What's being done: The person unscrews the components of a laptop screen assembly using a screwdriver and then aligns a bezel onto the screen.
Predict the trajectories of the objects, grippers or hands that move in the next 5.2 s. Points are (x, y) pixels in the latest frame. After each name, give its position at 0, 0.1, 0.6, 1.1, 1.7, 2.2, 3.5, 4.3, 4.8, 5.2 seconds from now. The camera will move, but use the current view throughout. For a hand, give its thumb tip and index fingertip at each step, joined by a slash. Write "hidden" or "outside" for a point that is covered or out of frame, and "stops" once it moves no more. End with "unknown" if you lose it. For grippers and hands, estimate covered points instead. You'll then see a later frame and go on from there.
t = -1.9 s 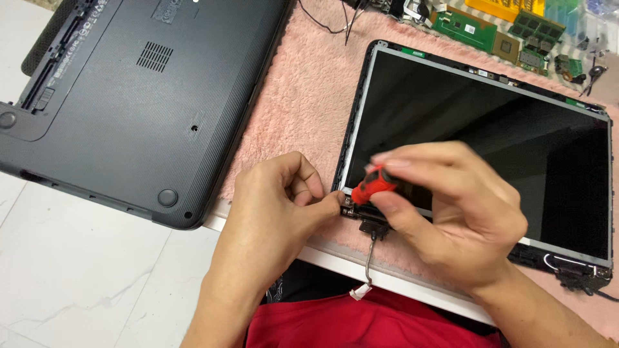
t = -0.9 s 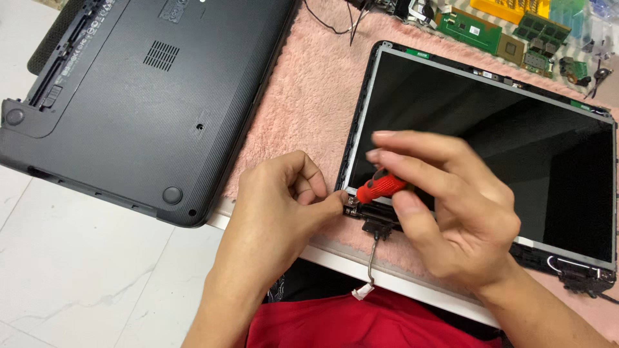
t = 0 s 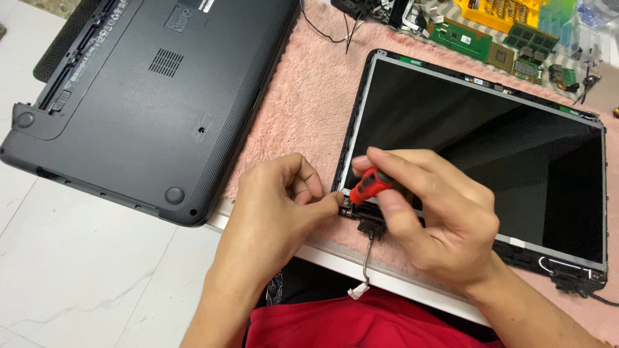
red and black screwdriver: (368, 186) (372, 187) (376, 188) (379, 194) (376, 188) (375, 192) (370, 193) (344, 201) (355, 201) (353, 201)
left hand: (337, 201)/(319, 206) (339, 200)/(318, 206) (345, 198)/(319, 206) (345, 198)/(321, 207) (345, 199)/(321, 207) (344, 199)/(320, 205) (331, 206)/(316, 206) (326, 196)/(312, 203) stops
right hand: (383, 187)/(373, 155) (371, 200)/(395, 163) (362, 197)/(384, 181) (358, 209)/(389, 179) (381, 191)/(374, 157) (376, 197)/(369, 164) (353, 208)/(409, 194) (356, 199)/(391, 200) (369, 201)/(392, 204) (346, 211)/(392, 200)

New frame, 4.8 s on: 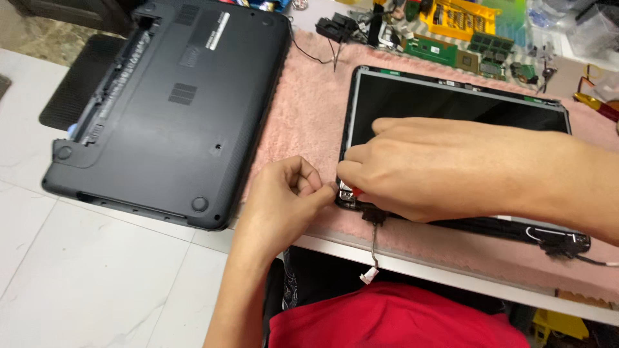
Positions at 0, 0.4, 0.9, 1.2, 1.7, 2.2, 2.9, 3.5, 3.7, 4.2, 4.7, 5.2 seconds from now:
red and black screwdriver: (356, 191) (354, 192) (395, 182) (586, 84) (550, 41) (561, 10) (539, 47) (556, 38) (559, 38) (545, 41) (531, 42) (540, 43)
green RAM stick: (491, 44) (491, 44) (491, 44) (491, 44) (491, 44) (499, 21) (488, 35) stops
left hand: (327, 194)/(316, 198) (330, 193)/(319, 199) (333, 187)/(301, 200) (325, 169)/(312, 180) (472, 122)/(467, 119) (509, 105)/(505, 108) (491, 113)/(488, 117) (491, 54)/(496, 77) (480, 69)/(490, 80) (476, 88)/(482, 83) (487, 75)/(485, 77) (459, 61)/(463, 60)
right hand: (368, 190)/(387, 190) (349, 201)/(387, 187) (383, 190)/(408, 190) (578, 95)/(558, 85) (536, 39)/(527, 30) (524, 18)/(554, 33) (523, 49)/(513, 45) (518, 52)/(511, 55) (520, 50)/(499, 56) (518, 45)/(556, 61) (516, 49)/(527, 62) (517, 54)/(526, 64)

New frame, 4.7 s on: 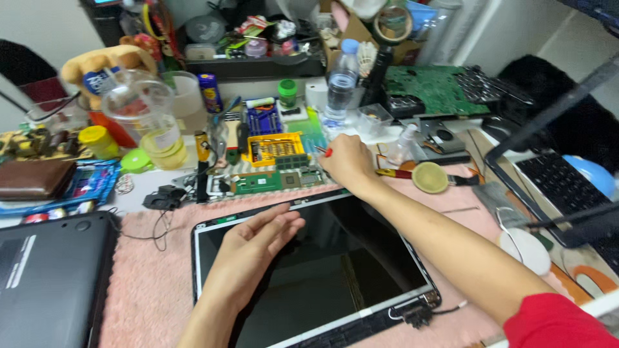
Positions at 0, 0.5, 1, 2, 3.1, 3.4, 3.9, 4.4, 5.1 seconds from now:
red and black screwdriver: (327, 152) (331, 152) (319, 197) (222, 194) (191, 177) (189, 178) (185, 197) (185, 204) (193, 214)
left hand: (282, 216)/(290, 208) (259, 210)/(269, 200) (263, 212)/(274, 229) (188, 206)/(192, 213) (193, 214)/(198, 212) (190, 214)/(196, 213) (176, 234)/(199, 222) (178, 248)/(204, 237) (208, 220)/(192, 224)
right hand: (320, 159)/(333, 165) (322, 163)/(331, 168) (292, 207)/(290, 204) (224, 203)/(202, 190) (181, 193)/(175, 176) (178, 194)/(168, 176) (177, 210)/(173, 197) (184, 218)/(174, 212) (149, 200)/(184, 189)

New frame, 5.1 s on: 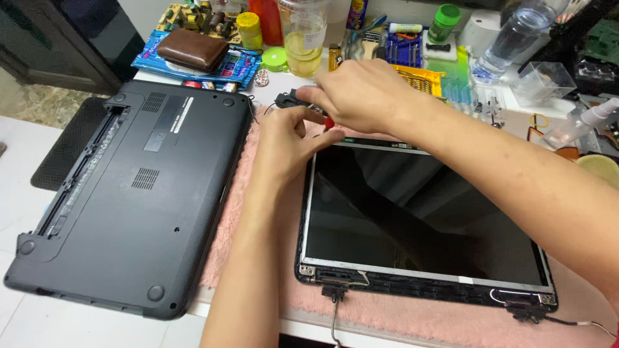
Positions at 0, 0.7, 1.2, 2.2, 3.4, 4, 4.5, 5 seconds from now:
red and black screwdriver: (329, 122) (325, 115) (325, 115) (325, 114) (330, 108) (330, 96) (327, 105) (328, 105)
left hand: (342, 132)/(326, 131) (338, 122)/(335, 116) (337, 120)/(334, 117) (336, 120)/(335, 118) (337, 122)/(335, 116) (331, 120)/(333, 120) (335, 120)/(333, 114) (333, 122)/(335, 111)
right hand: (301, 93)/(326, 95) (312, 104)/(355, 100) (320, 106)/(362, 102) (318, 102)/(350, 94) (340, 117)/(320, 101) (320, 117)/(346, 103) (331, 110)/(336, 106) (341, 112)/(347, 107)

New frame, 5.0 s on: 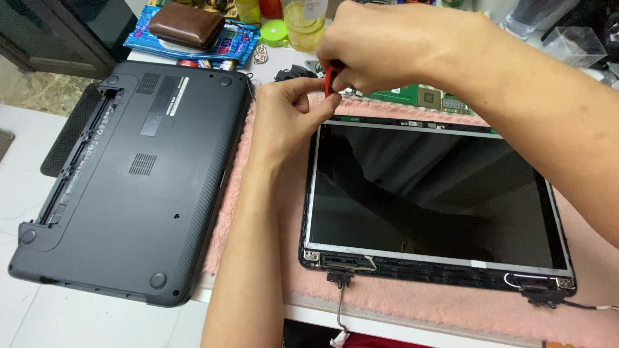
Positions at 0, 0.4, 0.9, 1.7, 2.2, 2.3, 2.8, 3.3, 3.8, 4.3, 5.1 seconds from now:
red and black screwdriver: (330, 79) (329, 78) (327, 97) (393, 198) (364, 225) (366, 229) (343, 271) (294, 262) (294, 259) (290, 262) (279, 260)
left hand: (336, 98)/(337, 86) (327, 103)/(321, 114) (316, 102)/(325, 80) (294, 234)/(314, 216) (309, 257)/(320, 237) (311, 260)/(318, 238) (326, 281)/(324, 262) (297, 275)/(303, 254) (295, 286)/(308, 253) (295, 287)/(303, 259) (295, 265)/(271, 193)
right hand: (345, 87)/(351, 80) (326, 80)/(358, 70) (314, 83)/(346, 93) (403, 185)/(389, 183) (375, 220)/(357, 200) (378, 229)/(362, 204) (346, 286)/(329, 251) (294, 283)/(283, 252) (295, 272)/(275, 242) (284, 280)/(282, 261) (291, 257)/(275, 249)

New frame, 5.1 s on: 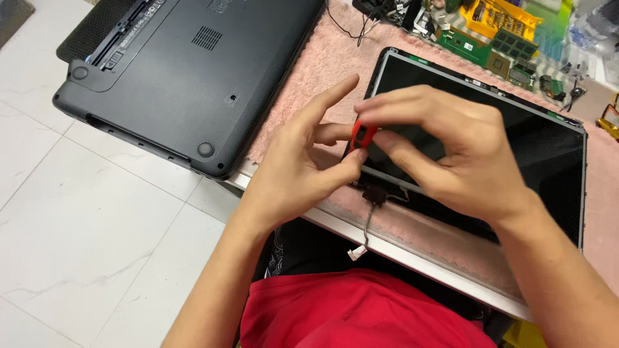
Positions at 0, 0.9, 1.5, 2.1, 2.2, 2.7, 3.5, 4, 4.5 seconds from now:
red and black screwdriver: (363, 133) (368, 142) (373, 143) (367, 143) (365, 141) (373, 141) (369, 140) (378, 143) (377, 134)
left hand: (360, 156)/(358, 79) (352, 148)/(346, 138) stops
right hand: (374, 133)/(364, 121) (384, 137)/(380, 119) (370, 149)/(388, 130) (384, 140)/(370, 119) (361, 147)/(375, 122) (384, 143)/(383, 121) (376, 140)/(378, 122) (365, 147)/(386, 125) (385, 138)/(385, 114)

